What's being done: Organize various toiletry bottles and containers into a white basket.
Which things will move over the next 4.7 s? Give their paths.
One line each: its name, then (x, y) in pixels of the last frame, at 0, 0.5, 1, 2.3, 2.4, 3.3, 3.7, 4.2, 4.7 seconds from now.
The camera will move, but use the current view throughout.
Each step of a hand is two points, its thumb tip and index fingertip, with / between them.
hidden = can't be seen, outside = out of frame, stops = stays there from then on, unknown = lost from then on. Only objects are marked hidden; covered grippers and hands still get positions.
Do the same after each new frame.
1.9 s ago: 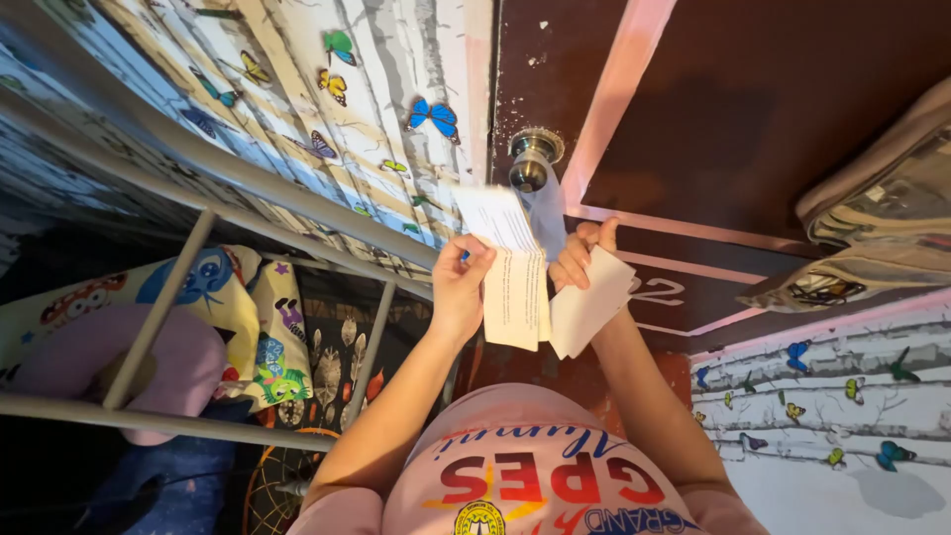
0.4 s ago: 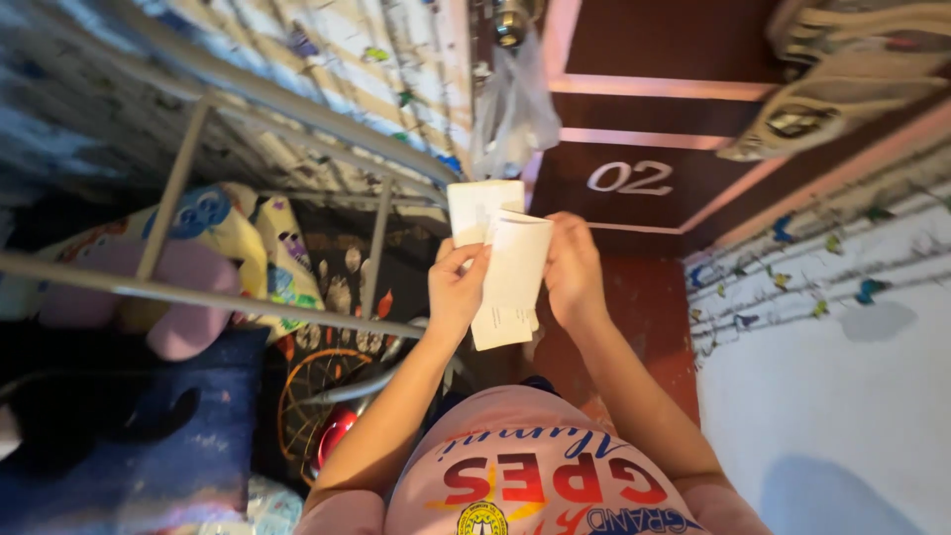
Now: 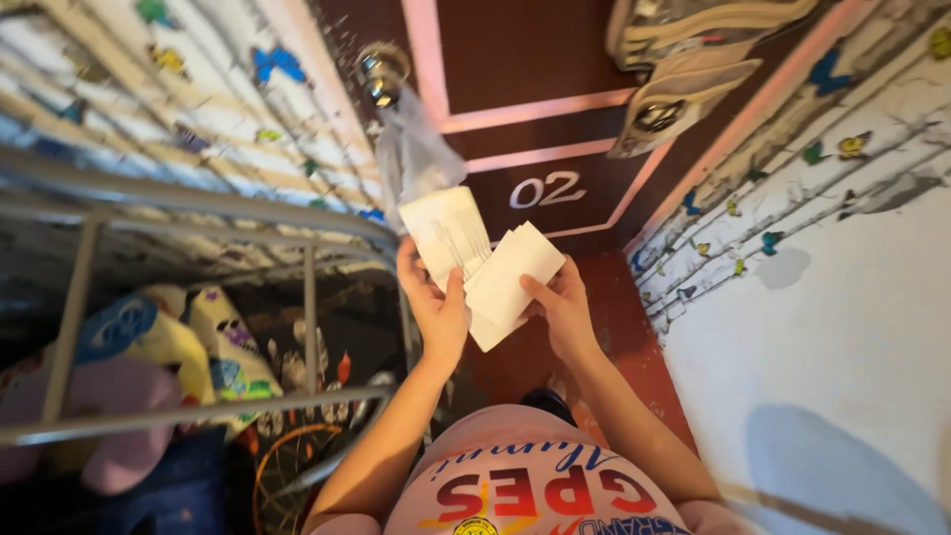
folded white papers: (483, 267) (610, 205) (668, 184) (723, 87) (699, 92) (626, 41) (663, 32) (757, 20) outside
pink hanging toiletry organizer: (691, 45) (691, 45) (691, 45) (691, 45) (691, 45) outside outside outside outside
left hand: (458, 268)/(416, 237) (571, 191)/(575, 172) (639, 153)/(671, 151) (659, 98)/(657, 94) (639, 72)/(637, 68) outside outside outside (657, 3)/outside
right hand: (527, 277)/(533, 260) (644, 204)/(653, 188) (688, 178)/(697, 165) (747, 92)/(765, 73) (727, 91)/(727, 73) outside outside outside outside

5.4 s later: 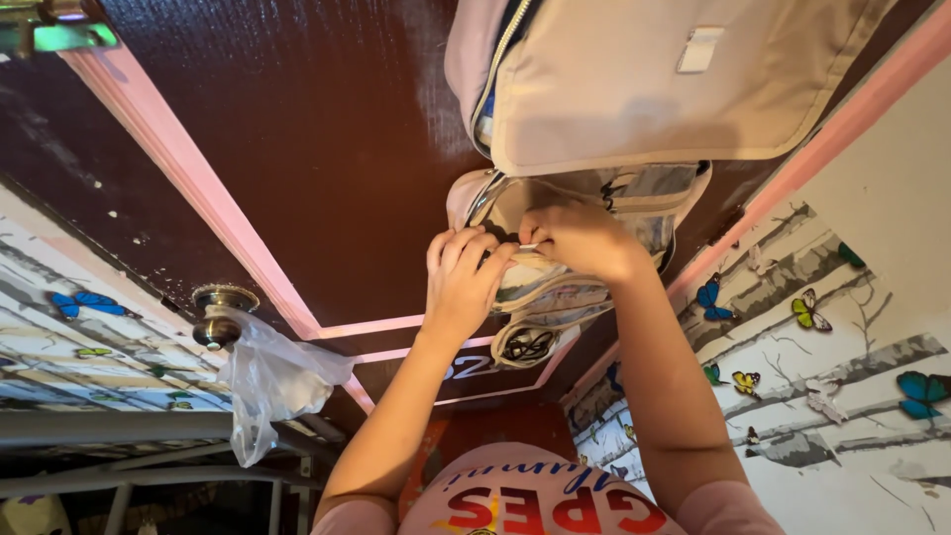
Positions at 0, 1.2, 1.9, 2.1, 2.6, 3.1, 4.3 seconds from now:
pink hanging toiletry organizer: (594, 178) (597, 173) (593, 184) (595, 187) (591, 203) (591, 203) hidden
left hand: (513, 263)/(511, 247) (636, 226)/(619, 195) (588, 210)/(580, 210) (511, 236)/(506, 237) (481, 360)/(466, 345) outside outside
right hand: (538, 245)/(530, 236) (658, 222)/(660, 196) (612, 211)/(642, 169) (615, 217)/(640, 171) (529, 296)/(555, 246) outside outside

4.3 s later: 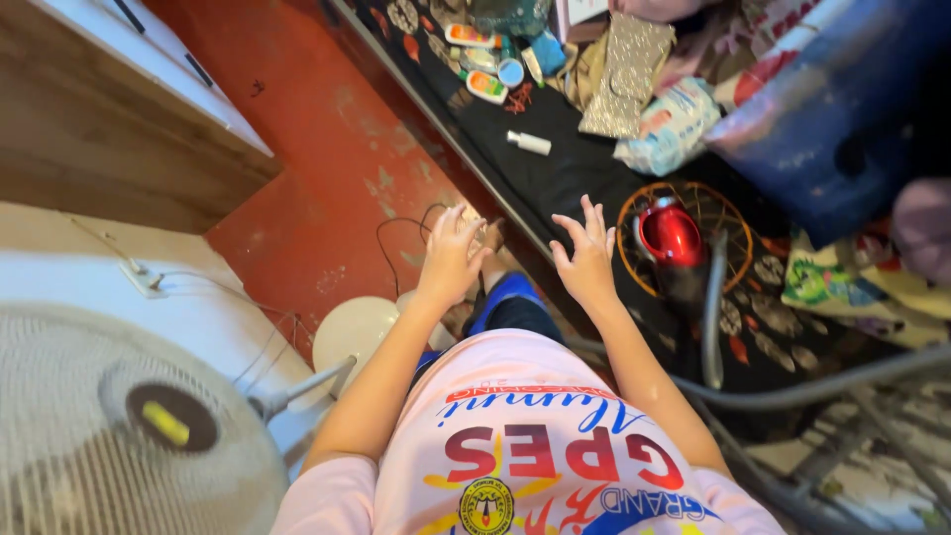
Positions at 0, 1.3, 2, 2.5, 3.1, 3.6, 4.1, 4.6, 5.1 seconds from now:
bunch of small red tubes: (519, 98) (519, 98) (508, 109) (486, 19) outside outside outside outside outside
left hand: (486, 252)/(481, 221) (508, 93)/(504, 72) (503, 110)/(500, 103) (473, 14)/(500, 11) outside outside outside outside outside
right hand: (553, 246)/(555, 221) (516, 102)/(539, 73) (520, 122)/(518, 110) (476, 17)/(482, 5) outside outside outside outside outside

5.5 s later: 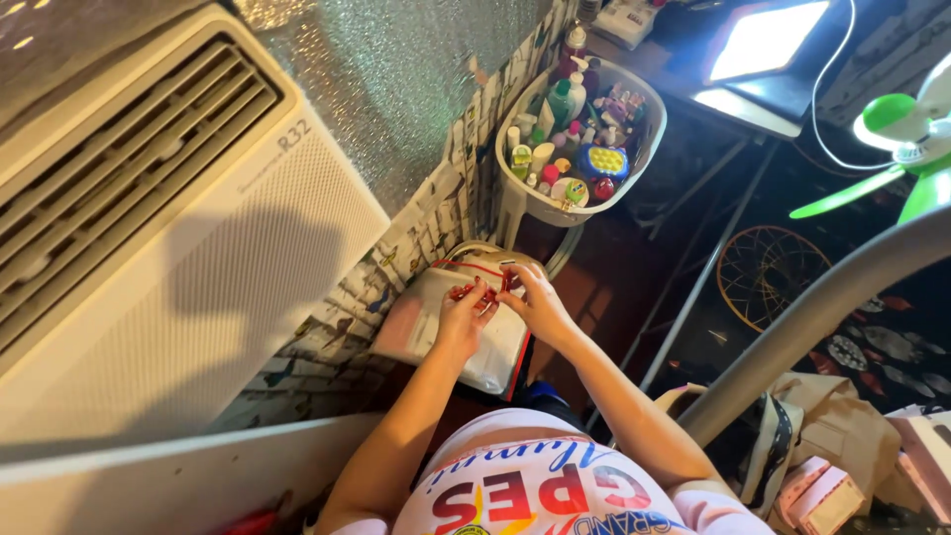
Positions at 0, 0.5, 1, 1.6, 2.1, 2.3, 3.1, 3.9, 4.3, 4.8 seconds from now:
bunch of small red tubes: (483, 290) (513, 200) (533, 165) (570, 149) (595, 136) (599, 138) (607, 141) (618, 127) (613, 142) (606, 142)
left hand: (481, 282)/(472, 284) (508, 201)/(493, 211) (541, 165)/(527, 163) (583, 154)/(570, 140) (606, 137)/(592, 115) (606, 141)/(593, 125) (611, 145)/(595, 134) (616, 134)/(613, 124) (607, 151)/(603, 141) (605, 145)/(601, 136)
right hand: (498, 297)/(503, 269) (526, 178)/(523, 152) (557, 133)/(548, 117) (608, 124)/(600, 103) (633, 142)/(616, 135) (631, 139)/(619, 133) (633, 141)/(614, 130) (639, 114)/(636, 112) (640, 135)/(628, 125) (639, 141)/(631, 132)

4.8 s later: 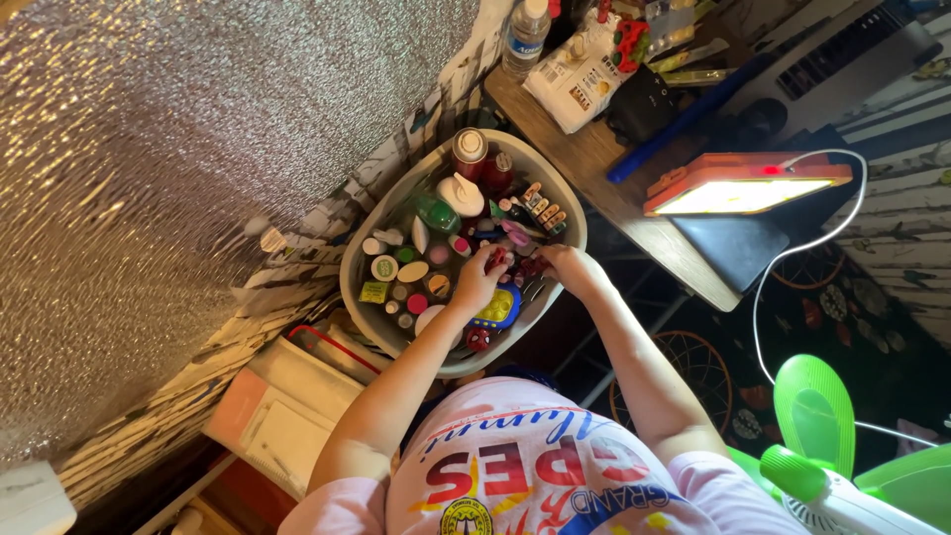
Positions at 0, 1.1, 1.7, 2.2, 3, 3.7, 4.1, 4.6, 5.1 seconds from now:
bunch of small red tubes: (507, 262) (504, 265) (504, 265) (502, 268) (529, 256) (534, 237) (550, 244) (539, 267) (542, 265)
left hand: (505, 265)/(504, 248) (509, 272)/(509, 255) (509, 273)/(510, 257) (509, 272)/(509, 258) (534, 271)/(525, 249) (543, 244)/(533, 230) (544, 251)/(532, 231) (517, 246)/(513, 234) (489, 245)/(489, 235)
right hand: (545, 275)/(541, 257) (540, 267)/(527, 257) (547, 270)/(532, 252) (552, 259)/(549, 261) (534, 271)/(524, 241) (552, 253)/(552, 226) (551, 259)/(552, 231) (562, 261)/(558, 257) (536, 267)/(523, 254)

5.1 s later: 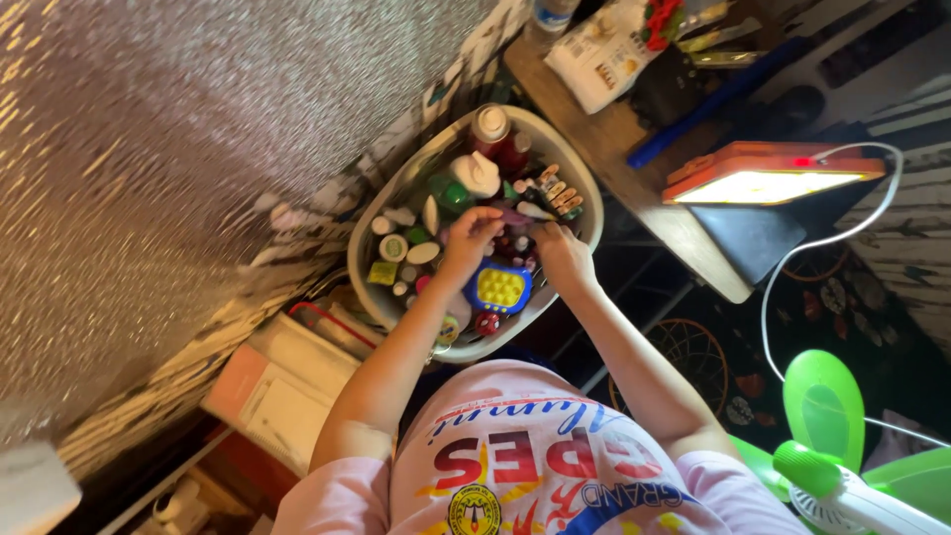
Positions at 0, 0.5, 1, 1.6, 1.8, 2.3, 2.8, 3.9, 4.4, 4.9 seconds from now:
blue and yellow Spider-Man pop-it toy: (501, 288) (482, 286) (503, 261) (593, 199) (612, 166) (614, 135) (615, 145) (621, 140) (621, 140) hidden
left hand: (498, 225)/(498, 215) (438, 274)/(438, 268) (489, 290)/(482, 254) (554, 211)/(539, 172) (566, 218)/(561, 183) (590, 184)/(589, 156) (591, 171)/(583, 136) (485, 234)/(475, 204) (294, 426)/(275, 397) (256, 532)/(241, 521)
right hand: (545, 250)/(532, 236) (476, 324)/(492, 255) (488, 302)/(521, 232) (596, 206)/(594, 187) (613, 165)/(618, 158) (618, 135)/(631, 140) (614, 158)/(626, 160) (505, 212)/(512, 184) (303, 394)/(287, 386) outside

